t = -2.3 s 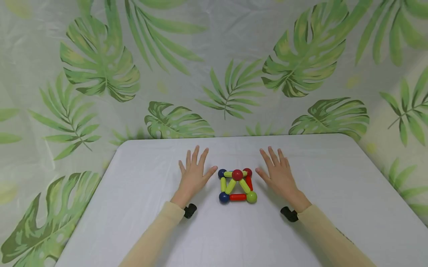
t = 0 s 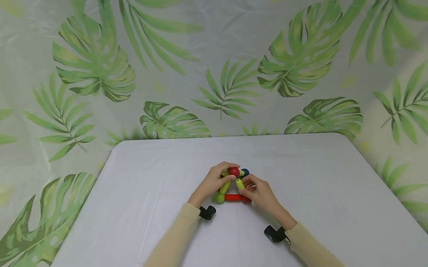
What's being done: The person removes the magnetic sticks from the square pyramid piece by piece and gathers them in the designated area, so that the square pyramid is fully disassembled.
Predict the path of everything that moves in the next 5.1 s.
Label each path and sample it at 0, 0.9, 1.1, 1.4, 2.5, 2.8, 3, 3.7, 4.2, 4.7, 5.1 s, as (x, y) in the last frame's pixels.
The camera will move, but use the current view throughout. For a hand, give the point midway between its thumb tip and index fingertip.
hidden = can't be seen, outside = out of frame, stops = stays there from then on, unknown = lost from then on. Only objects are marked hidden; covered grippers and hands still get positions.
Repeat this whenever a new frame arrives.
red magnetic ball: (234, 172) (233, 171) (232, 170) (233, 173) (217, 151) (221, 150) stops
green magnetic ball: (219, 198) hidden hidden hidden (217, 175) stops
red magnetic ball: (246, 200) (219, 197) stops
dark blue magnetic ball: (245, 173) (245, 194) (244, 197) (246, 200) stops
yellow-green magnetic stick: (225, 187) hidden hidden hidden (224, 175) (224, 175) (224, 175) (224, 176) (218, 166) (189, 155) (189, 155)
yellow-green magnetic stick: (241, 185) (223, 188) stops
yellow-green magnetic stick: (241, 174) (239, 181) (237, 183) (239, 189) stops
red magnetic stick: (233, 197) hidden hidden hidden (218, 187) stops
left hand: (241, 170) (239, 171) (239, 170) (241, 173) (222, 150) (224, 149) (225, 149) (228, 175) (221, 165) (193, 154) (204, 158)
right hand: (243, 187) (242, 183) (241, 185) (247, 176) (243, 173) stops

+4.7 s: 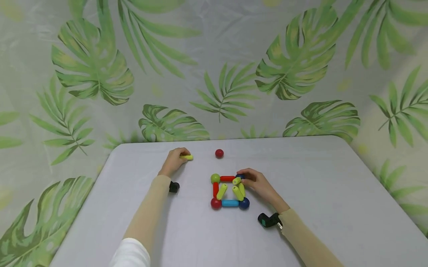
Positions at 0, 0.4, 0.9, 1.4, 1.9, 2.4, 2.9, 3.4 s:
yellow-green magnetic stick: (222, 192) (222, 192) (218, 187) (188, 168) (188, 162) stops
yellow-green magnetic stick: (237, 181) (237, 181) (237, 181) (237, 181) (237, 181) (237, 181) (234, 177) (189, 167)
left hand: (192, 157) (203, 160) (224, 187) (192, 166) (188, 160) (217, 167) (234, 177) (190, 165)

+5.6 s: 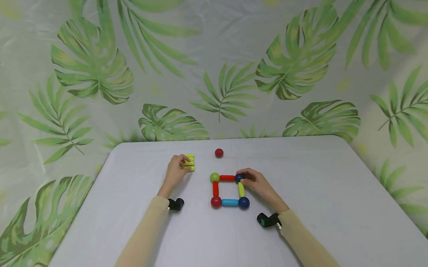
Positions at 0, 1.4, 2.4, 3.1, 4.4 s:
green magnetic ball: (215, 178) (210, 154) stops
red magnetic stick: (227, 178) (227, 178) (224, 179) (189, 173) hidden
red magnetic stick: (215, 189) (215, 189) (215, 189) (215, 189) (204, 179)
left hand: (195, 166) (214, 152) (228, 179) (191, 173) (205, 178)

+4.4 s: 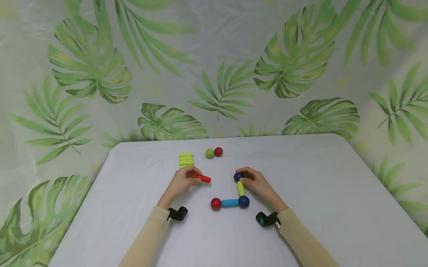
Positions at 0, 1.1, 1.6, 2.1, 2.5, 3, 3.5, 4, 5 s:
red magnetic ball: (216, 204) (216, 202) (217, 174) (218, 163) (223, 163) stops
dark blue magnetic ball: (244, 202) (244, 202) (244, 202) (244, 202) (244, 202) (239, 202) (239, 202) (239, 202) (218, 185)
red magnetic stick: (203, 178) (189, 175) stops
light blue magnetic stick: (230, 202) (230, 202) (230, 202) (230, 202) (231, 204) (226, 199) (221, 194) (189, 179) (188, 179)
left hand: (204, 177) (225, 204) (223, 174) (223, 161) (235, 202) (231, 199) (224, 192) (192, 178) (225, 184)

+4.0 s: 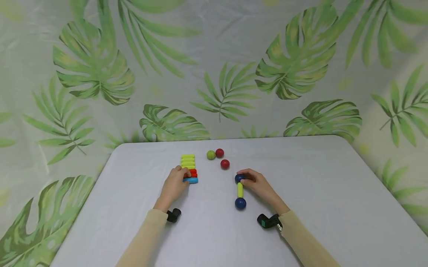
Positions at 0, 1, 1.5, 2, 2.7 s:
dark blue magnetic ball: (240, 203) (219, 186) (214, 164) stops
left hand: (193, 179) (226, 186) (218, 162) (235, 185) unknown

